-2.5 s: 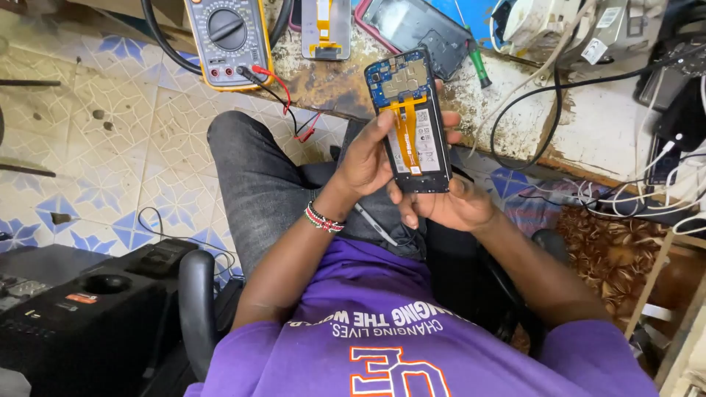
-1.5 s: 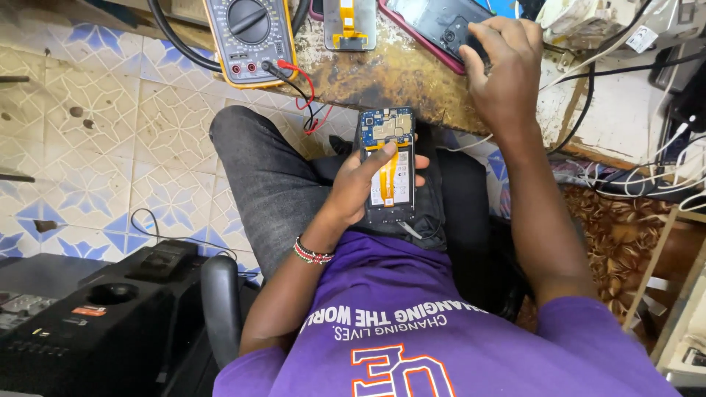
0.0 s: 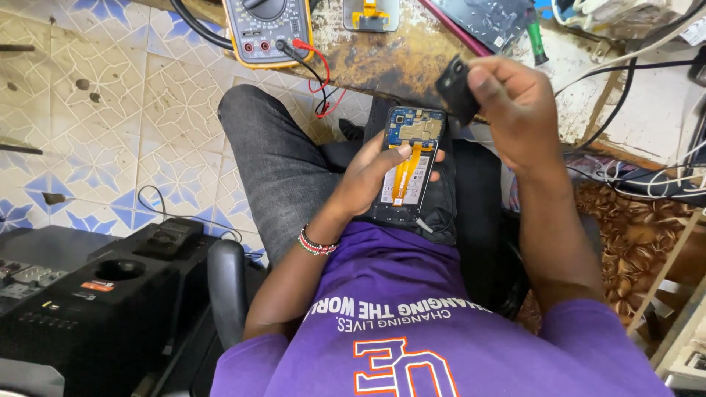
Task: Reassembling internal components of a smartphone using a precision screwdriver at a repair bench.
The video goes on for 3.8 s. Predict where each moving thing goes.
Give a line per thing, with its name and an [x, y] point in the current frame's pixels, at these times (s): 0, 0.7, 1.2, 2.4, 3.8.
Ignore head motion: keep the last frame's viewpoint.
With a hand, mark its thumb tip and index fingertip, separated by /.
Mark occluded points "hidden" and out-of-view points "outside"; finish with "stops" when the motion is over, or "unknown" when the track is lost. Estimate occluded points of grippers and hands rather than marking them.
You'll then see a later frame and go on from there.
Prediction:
opened black smartphone: [407, 165] [400, 174] [399, 174] [402, 176] [395, 177]
small black motherboard cover: [458, 89] [407, 137] [409, 138] [413, 143] [403, 148]
left hand: [407, 148]/[426, 133] [393, 165]/[414, 127] [390, 164]/[411, 131] [395, 148]/[423, 160] [381, 149]/[408, 179]
right hand: [473, 79]/[456, 79] [418, 131]/[415, 121] [406, 144]/[414, 116] [409, 145]/[412, 122] [429, 159]/[408, 130]

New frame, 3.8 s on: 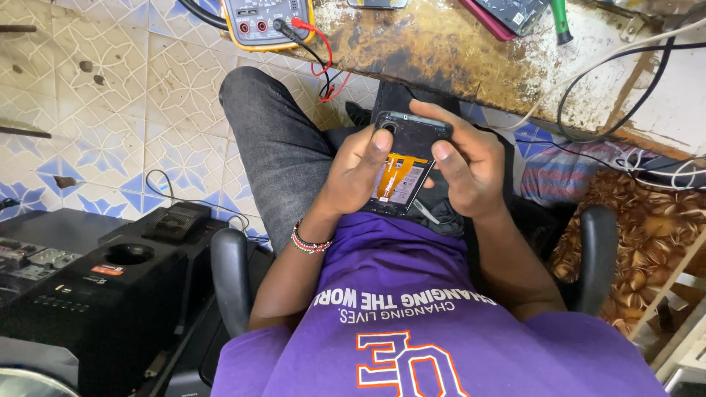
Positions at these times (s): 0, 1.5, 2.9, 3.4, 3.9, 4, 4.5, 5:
opened black smartphone: [403, 165] [397, 163] [402, 163] [400, 163] [400, 163] [400, 163] [401, 162] [390, 156]
small black motherboard cover: [411, 136] [406, 126] [413, 129] [413, 129] [411, 128] [412, 129] [411, 127] [396, 117]
dark phone back cover in pink case: [509, 13] [509, 13] [510, 1] outside outside outside [453, 17] [454, 41]
left hand: [388, 136]/[416, 169] [370, 121]/[403, 143] [389, 124]/[426, 139] [388, 124]/[425, 144] [389, 123]/[425, 144] [390, 123]/[425, 144] [391, 124]/[425, 140] [364, 111]/[419, 127]
right hand: [440, 146]/[418, 114] [422, 143]/[425, 180] [492, 31]/outside outside unknown

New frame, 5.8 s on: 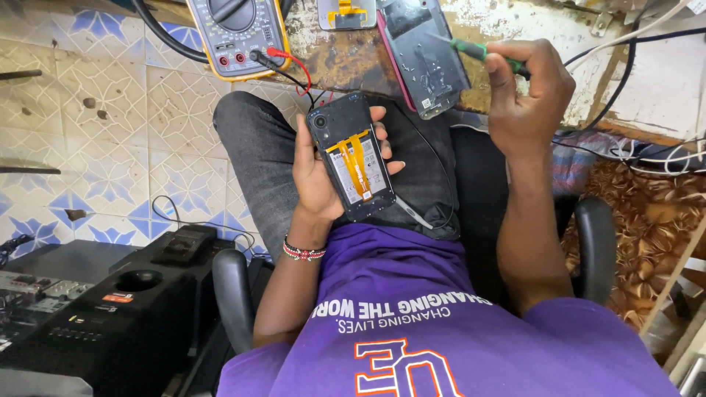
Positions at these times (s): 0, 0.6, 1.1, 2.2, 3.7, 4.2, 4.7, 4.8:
small black motherboard cover: [340, 117] [333, 121] [323, 124] [328, 122] [331, 125] stops
green precision screwdriver: [489, 56] [483, 62] [441, 106] [434, 131] [421, 138] stops
left hand: [299, 117]/[382, 112] [286, 120]/[374, 111] [274, 126]/[368, 94] [280, 124]/[354, 85] [294, 134]/[351, 91] [295, 134]/[351, 90] [302, 128]/[361, 95] [302, 126]/[370, 103]
right hand: [493, 55]/[493, 48] [497, 63]/[496, 58] [468, 108]/[463, 103] [449, 136]/[450, 126] [427, 146]/[430, 135] [432, 141]/[437, 151] [430, 137]/[435, 146] [422, 145]/[434, 130]

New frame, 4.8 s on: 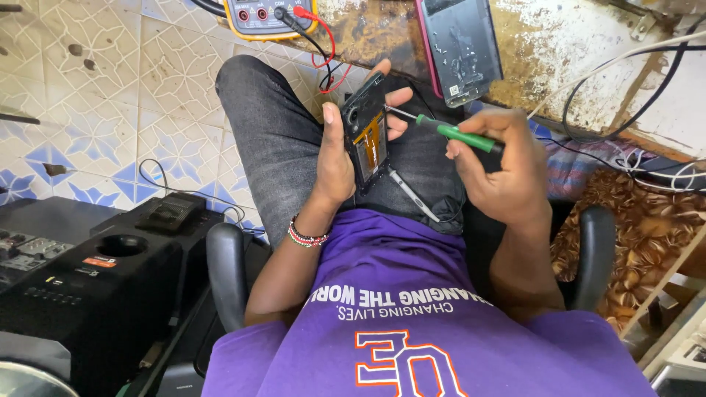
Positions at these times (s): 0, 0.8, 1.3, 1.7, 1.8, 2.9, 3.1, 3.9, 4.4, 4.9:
green precision screwdriver: [453, 131] [455, 129] [492, 69] [491, 72] [489, 80] [466, 120] [465, 118] [433, 146] stops
left hand: [328, 102]/[401, 86] [328, 94]/[409, 89] [322, 97]/[398, 78] [314, 95]/[397, 76] [310, 95]/[393, 72] [303, 103]/[395, 80] [303, 101]/[383, 65] [314, 100]/[382, 66] [321, 105]/[381, 67] [320, 101]/[379, 64]
right hand: [454, 137]/[469, 122] [460, 118]/[469, 118] [490, 73]/[506, 69] [493, 79]/[505, 74] [493, 85]/[504, 79] [468, 125]/[482, 116] [471, 127]/[484, 119] [442, 152]/[444, 148] [446, 147]/[455, 149] [435, 158]/[451, 139]

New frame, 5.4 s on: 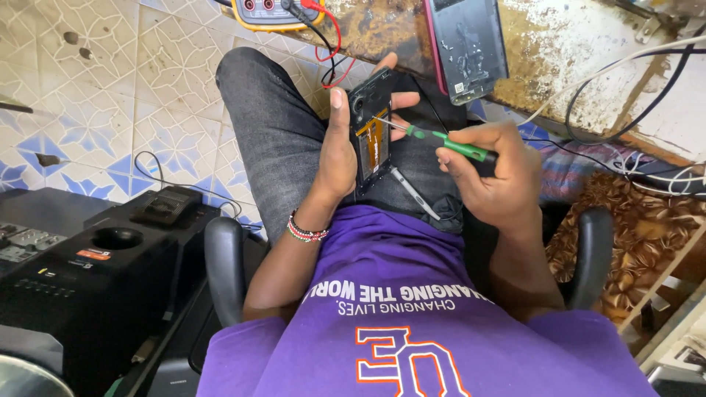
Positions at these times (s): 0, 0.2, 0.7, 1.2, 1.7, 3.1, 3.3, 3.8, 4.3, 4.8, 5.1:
green precision screwdriver: [443, 140] [444, 140] [507, 85] [506, 86] [489, 110] [457, 144] [440, 148] [433, 148] [443, 136] stops
left hand: [333, 93]/[390, 61] [338, 93]/[394, 62] [330, 89]/[401, 73] [326, 88]/[400, 74] [306, 86]/[407, 71] [323, 88]/[406, 66] [329, 88]/[408, 68] [332, 84]/[409, 71] [337, 88]/[410, 74] [346, 92]/[406, 72] [350, 95]/[409, 74]
right hand: [442, 149]/[460, 136] [449, 140]/[460, 143] [503, 90]/[520, 88] [503, 92]/[519, 87] [491, 112]/[509, 109] [472, 154]/[474, 149] [455, 157]/[451, 156] [448, 159]/[448, 155] [457, 146]/[456, 143] [470, 140]/[471, 153] [474, 143]/[473, 161]

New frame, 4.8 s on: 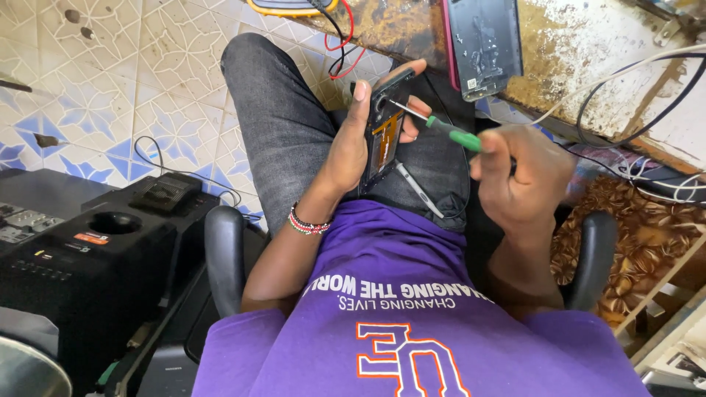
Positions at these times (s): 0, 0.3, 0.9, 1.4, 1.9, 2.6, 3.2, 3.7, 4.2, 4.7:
opened black smartphone: [384, 132] [387, 132] [387, 132] [385, 132] [382, 126] [398, 129] [387, 133] [388, 136] [378, 135] [375, 133]
small black motherboard cover: [390, 97] [395, 99] [395, 100] [392, 97] [389, 89] [404, 95] [388, 95] [385, 97] [367, 96] [363, 95]
green precision screwdriver: [456, 133] [460, 134] [461, 136] [464, 132] [458, 125] [472, 137] [522, 78] [526, 79] [487, 112] [490, 114]
left hand: [360, 84]/[421, 67] [365, 88]/[423, 69] [368, 88]/[421, 69] [365, 86]/[420, 64] [363, 78]/[418, 57] [377, 77]/[426, 69] [353, 77]/[420, 72] [346, 78]/[424, 72] [320, 76]/[417, 55] [312, 75]/[417, 65]
right hand: [485, 139]/[483, 153] [488, 143]/[485, 161] [481, 139]/[484, 146] [472, 140]/[478, 135] [460, 138]/[479, 116] [476, 137]/[487, 131] [525, 80]/[539, 73] [525, 81]/[540, 73] [488, 120]/[503, 113] [494, 121]/[508, 113]

